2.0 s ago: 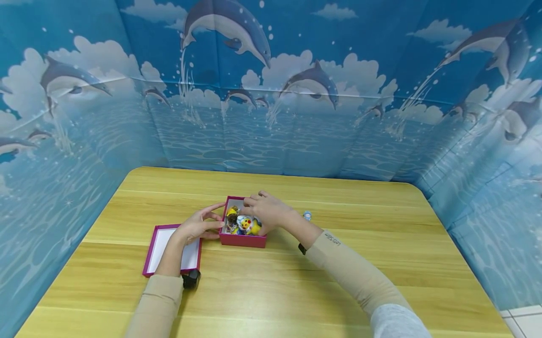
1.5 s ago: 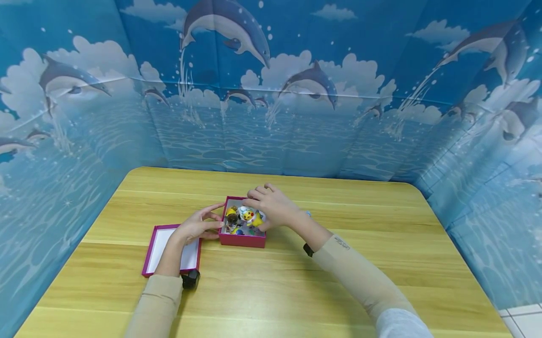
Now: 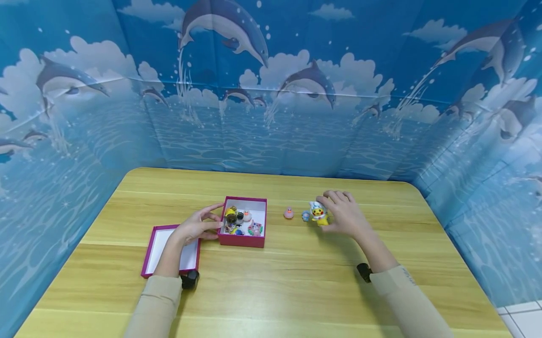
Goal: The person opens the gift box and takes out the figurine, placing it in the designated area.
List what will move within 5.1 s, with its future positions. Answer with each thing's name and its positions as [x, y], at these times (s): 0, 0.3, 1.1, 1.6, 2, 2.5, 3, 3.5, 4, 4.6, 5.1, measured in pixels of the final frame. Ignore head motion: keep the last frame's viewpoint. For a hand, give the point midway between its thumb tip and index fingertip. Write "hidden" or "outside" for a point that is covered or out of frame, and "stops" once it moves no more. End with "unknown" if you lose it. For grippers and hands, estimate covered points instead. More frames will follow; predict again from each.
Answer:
right hand: [326, 214] [334, 216] [333, 214] [335, 214] [336, 215] [335, 215] [336, 215] [329, 209] [294, 202] [261, 207] [254, 211]

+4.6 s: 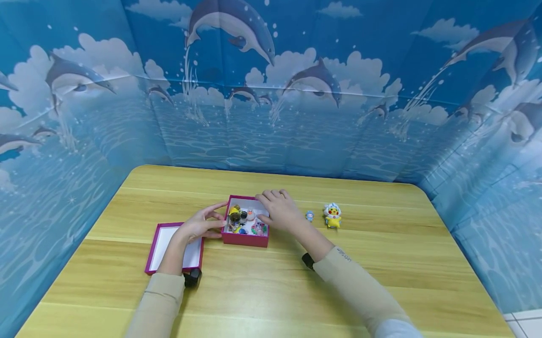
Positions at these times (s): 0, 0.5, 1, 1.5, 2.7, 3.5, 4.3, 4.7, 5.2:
small round cream and pink figurine: [251, 216] [250, 216] [250, 216] [250, 216] [260, 201] [302, 200] [344, 208] [351, 217] [352, 222]
right hand: [265, 207] [257, 210] [257, 211] [257, 211] [271, 199] [314, 201] [354, 208] [362, 215] [364, 221]

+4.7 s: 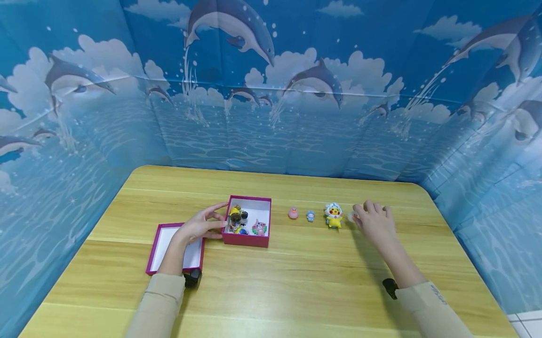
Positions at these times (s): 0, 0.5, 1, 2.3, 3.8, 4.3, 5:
right hand: [363, 216] [365, 221] [364, 219] [309, 202] [249, 216] stops

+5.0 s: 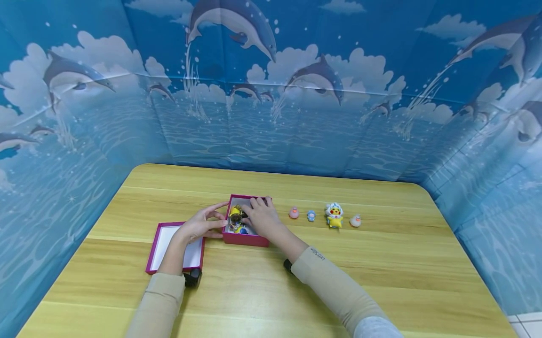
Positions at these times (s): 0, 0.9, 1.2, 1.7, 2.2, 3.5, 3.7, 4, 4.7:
yellow and brown Minion figurine: [236, 214] [237, 214] [243, 209] [259, 205] [275, 209] [289, 231] stops
right hand: [249, 214] [249, 214] [255, 210] [274, 209] [290, 213] [303, 233] stops

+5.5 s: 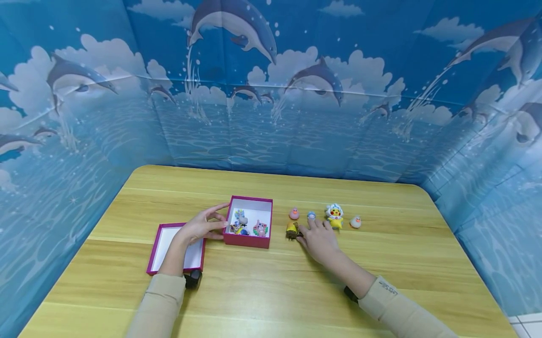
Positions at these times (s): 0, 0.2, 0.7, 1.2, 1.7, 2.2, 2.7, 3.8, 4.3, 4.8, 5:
figurine with yellow top and blue shorts: [240, 230] [240, 230] [240, 230] [240, 230] [240, 230] [240, 230] [241, 231] [242, 227] [250, 217] [269, 212] [277, 214]
right hand: [307, 234] [306, 233] [292, 216] [264, 216] [253, 226] [250, 227] [248, 229] [247, 227] [256, 218] [274, 213] [283, 213]

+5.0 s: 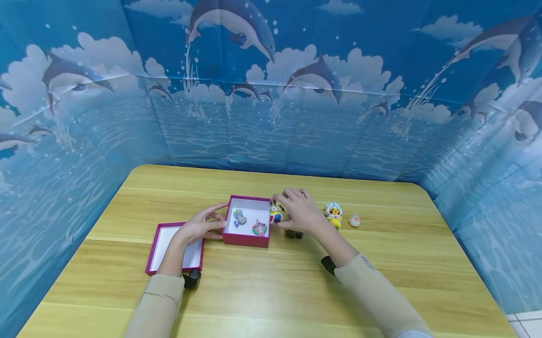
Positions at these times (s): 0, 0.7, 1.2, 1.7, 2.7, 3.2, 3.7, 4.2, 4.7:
figurine with yellow top and blue shorts: [276, 213] [304, 227] [314, 234] [313, 235] [312, 235] [312, 234] [312, 233] stops
right hand: [282, 212] [310, 225] [320, 230] [320, 232] [319, 233] [319, 232] [300, 217] [271, 215] [260, 221]

